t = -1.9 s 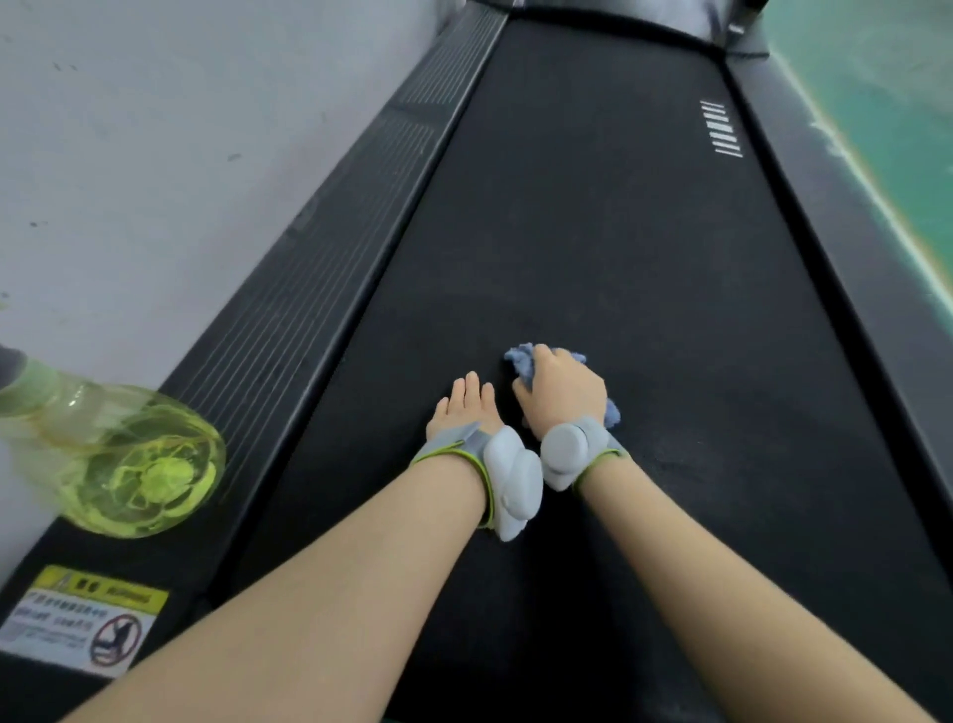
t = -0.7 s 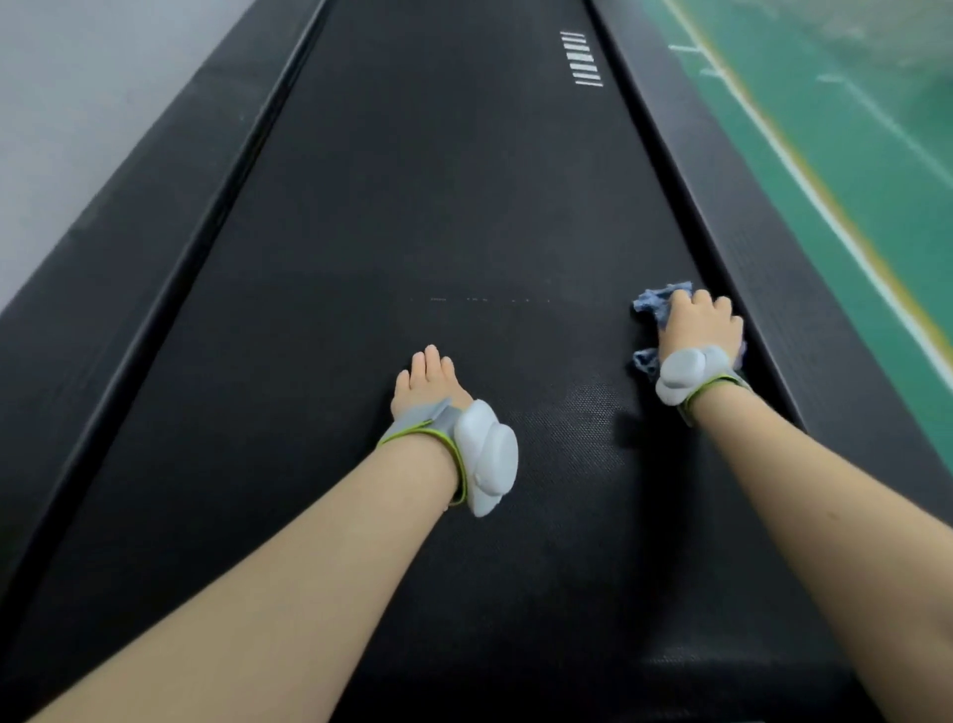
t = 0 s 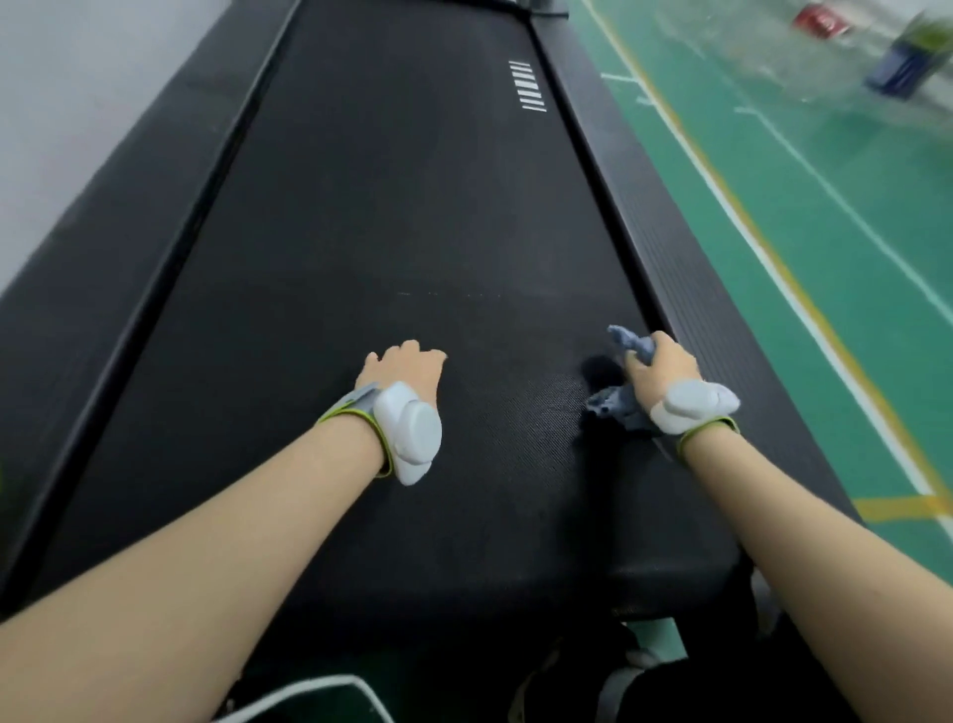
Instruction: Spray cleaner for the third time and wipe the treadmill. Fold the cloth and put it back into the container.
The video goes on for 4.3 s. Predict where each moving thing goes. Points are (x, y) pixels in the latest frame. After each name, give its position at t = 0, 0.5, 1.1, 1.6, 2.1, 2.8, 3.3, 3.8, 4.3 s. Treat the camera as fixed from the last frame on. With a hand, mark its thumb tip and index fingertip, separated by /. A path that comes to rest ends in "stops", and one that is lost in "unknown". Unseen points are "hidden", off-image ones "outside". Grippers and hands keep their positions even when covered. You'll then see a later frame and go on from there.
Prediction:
blue cloth: (625, 382) (462, 423) (392, 625) (401, 566) (439, 533) (435, 214) (411, 461) (420, 395) (409, 391)
left hand: (439, 410)/(440, 353) (448, 442)/(416, 445) (382, 441)/(420, 329) (305, 364)/(410, 301) (295, 348)/(243, 338) (170, 186)/(169, 155) (236, 546)/(248, 525) (291, 328)/(301, 321) (529, 386)/(513, 378)
right hand: (627, 343)/(630, 350) (472, 399)/(516, 372) (348, 487)/(410, 400) (444, 539)/(487, 475) (540, 484)/(598, 460) (604, 213)/(632, 194) (569, 525)/(559, 522) (532, 340)/(524, 338) (526, 346)/(543, 345)

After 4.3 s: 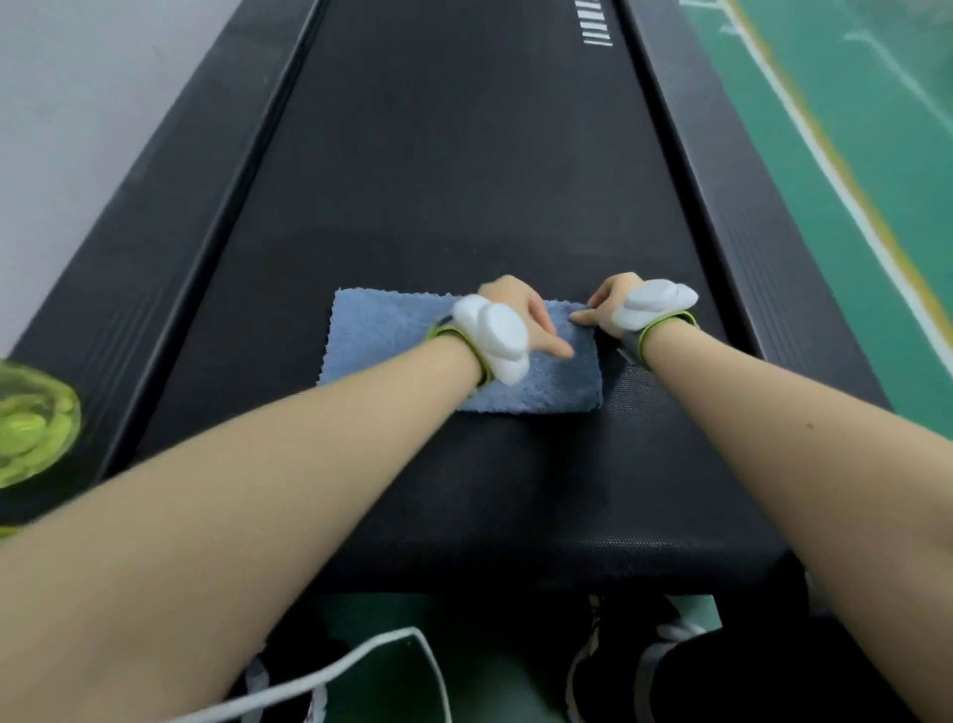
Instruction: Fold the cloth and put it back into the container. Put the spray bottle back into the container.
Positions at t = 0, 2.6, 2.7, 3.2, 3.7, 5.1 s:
blue cloth: (447, 350) (379, 352) (385, 348) (717, 400) outside hidden
left hand: (570, 348)/(553, 340) (367, 282)/(341, 302) (373, 287)/(327, 287) (700, 315)/(617, 261) outside (725, 398)/(722, 417)
right hand: (570, 308)/(589, 307) (420, 307)/(434, 301) (426, 295)/(434, 294) (733, 324)/(724, 323) outside (762, 380)/(776, 420)

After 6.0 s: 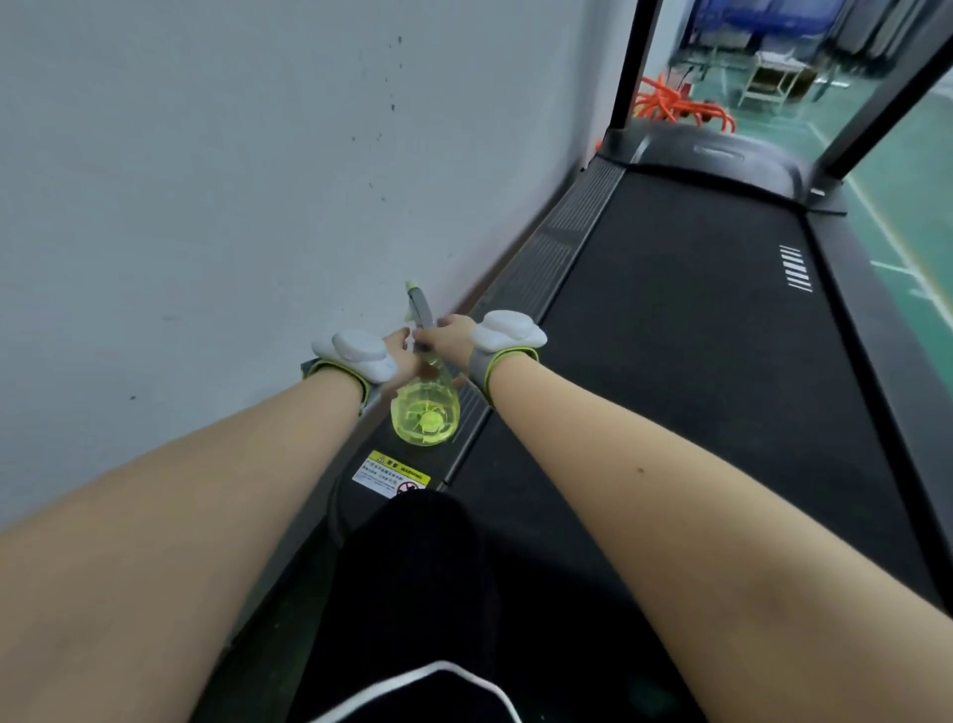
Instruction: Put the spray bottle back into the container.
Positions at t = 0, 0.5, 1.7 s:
yellow-green spray bottle: (424, 391) (529, 401) outside
left hand: (431, 363)/(414, 338) (571, 358)/(575, 357) outside
right hand: (412, 331)/(431, 332) (580, 346)/(580, 363) outside

